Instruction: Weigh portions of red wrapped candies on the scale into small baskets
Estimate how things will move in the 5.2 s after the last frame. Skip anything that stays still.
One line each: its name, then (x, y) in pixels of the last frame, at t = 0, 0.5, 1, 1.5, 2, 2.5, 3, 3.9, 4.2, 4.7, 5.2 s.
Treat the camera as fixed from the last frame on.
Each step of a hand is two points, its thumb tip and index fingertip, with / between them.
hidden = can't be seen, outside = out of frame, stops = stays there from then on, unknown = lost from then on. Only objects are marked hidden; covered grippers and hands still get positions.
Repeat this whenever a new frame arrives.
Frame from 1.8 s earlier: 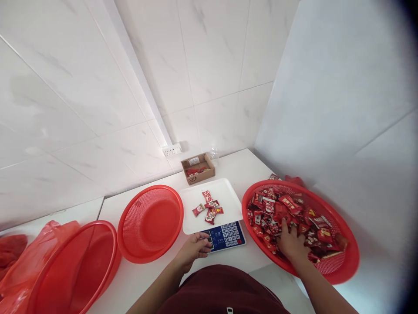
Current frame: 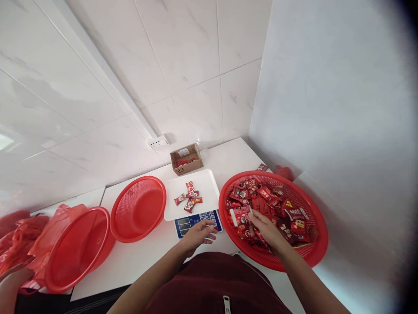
small red and white wrapped candy: (240, 215) (204, 226) (179, 201) (179, 201) (179, 199) hidden hidden (131, 205) stops
bunch of red wrapped candies: (192, 197) (192, 197) (192, 197) (192, 197) (192, 197) (192, 197) (192, 197) (193, 189) (189, 189) (146, 207) (139, 206)
left hand: (216, 226)/(215, 225) (203, 228)/(204, 227) (182, 208)/(180, 202) (177, 209)/(179, 200) (195, 211)/(191, 193) (181, 203)/(187, 197) (154, 199)/(150, 190) (198, 196)/(199, 188) (190, 191)/(192, 189) (150, 201)/(146, 197) (153, 219)/(154, 211)
right hand: (246, 213)/(241, 213) (205, 223)/(211, 229) (207, 219)/(207, 217) (229, 207)/(233, 197) (217, 220)/(223, 206) (218, 219)/(224, 206) (218, 218)/(225, 206) (221, 220)/(226, 207) (221, 220)/(226, 207) (221, 216)/(228, 206) (234, 219)/(239, 207)

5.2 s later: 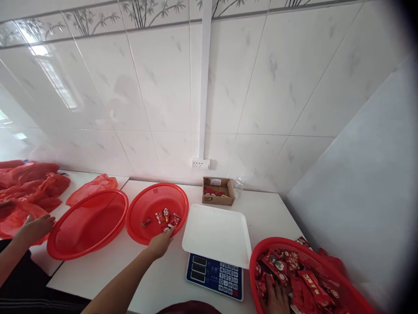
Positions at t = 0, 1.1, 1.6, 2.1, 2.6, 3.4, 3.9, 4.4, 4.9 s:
handful of red wrapped candies: hidden (302, 303) (239, 241) (220, 234) (220, 234) (220, 231) (217, 233) (220, 225) (217, 223)
left hand: (171, 237)/(174, 227) (194, 241)/(198, 234) (215, 254)/(217, 239) (191, 257)/(194, 244) (194, 258)/(197, 247) (224, 249)/(226, 240) (215, 256)/(222, 250) (230, 238)/(226, 219) (222, 238)/(224, 227)
right hand: (261, 290)/(267, 276) (301, 296)/(296, 292) (241, 239)/(242, 235) (237, 239)/(240, 230) (270, 281)/(278, 268) (269, 296)/(273, 279) stops

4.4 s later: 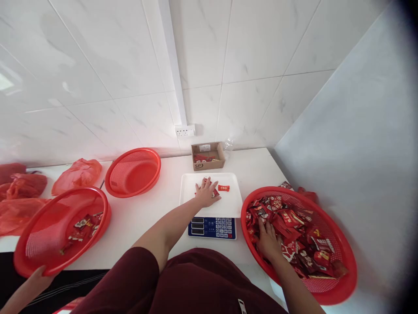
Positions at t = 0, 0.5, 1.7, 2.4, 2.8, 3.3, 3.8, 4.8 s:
small red patterned candy: hidden hidden (273, 234) (222, 197) stops
left hand: (221, 198)/(217, 182) (215, 199)/(216, 190) (197, 219)/(196, 208) (193, 221)/(191, 209) (192, 222)/(191, 210) (202, 221)/(201, 210) (205, 221)/(205, 210) (250, 232)/(249, 228)
right hand: (257, 232)/(260, 219) (257, 233)/(259, 218) (266, 229)/(267, 231) (240, 202)/(240, 199) (273, 225)/(281, 215) (268, 244)/(260, 234) (294, 221)/(300, 213) (293, 217)/(293, 212)

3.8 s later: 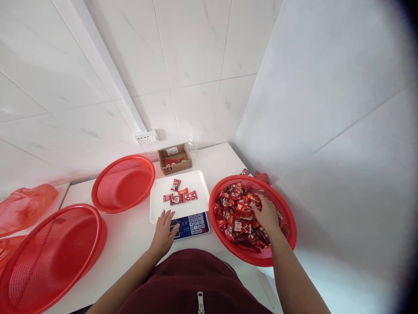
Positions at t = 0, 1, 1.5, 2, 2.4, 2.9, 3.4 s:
left hand: (176, 224)/(175, 213) (217, 223)/(218, 220) (217, 224)/(218, 221) (218, 224)/(218, 221) (217, 224)/(217, 220) (219, 223)/(218, 221) (182, 212)/(183, 203)
right hand: (251, 203)/(256, 195) (251, 200)/(252, 195) (234, 233)/(229, 222) (247, 204)/(248, 200) (238, 222)/(232, 214) (230, 221)/(224, 211) (231, 232)/(233, 220)

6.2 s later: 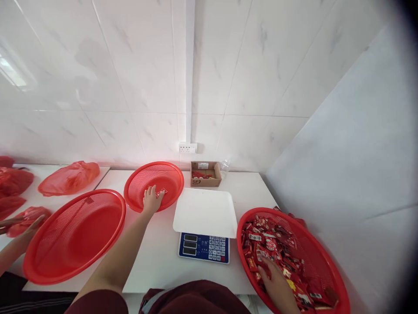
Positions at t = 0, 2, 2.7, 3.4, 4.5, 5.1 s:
small dark red wrapped candy: hidden hidden (268, 235) (231, 222) (208, 207) (208, 207)
large red snack packet: hidden hidden (277, 259) (263, 257) (239, 241) (238, 257)

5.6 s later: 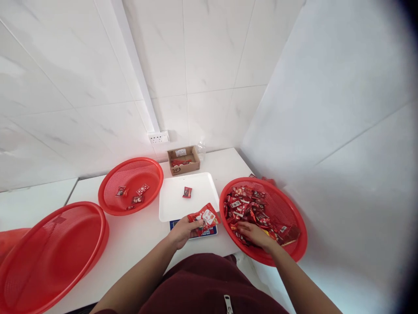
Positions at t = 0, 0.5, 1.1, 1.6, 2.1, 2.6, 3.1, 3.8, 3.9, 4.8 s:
large red snack packet: (204, 218) (196, 218) (195, 220) (197, 220) (193, 219) (176, 200) stops
left hand: (205, 220)/(206, 218) (197, 218)/(197, 217) (195, 220)/(196, 218) (197, 219)/(198, 218) (194, 218)/(194, 218) (184, 210)/(188, 212) (186, 219)/(189, 221) stops
right hand: (238, 224)/(236, 219) (244, 233)/(247, 217) (275, 203)/(283, 201) (241, 232)/(241, 221) (251, 218)/(253, 210) (266, 210)/(272, 210) (237, 224)/(241, 212) unknown

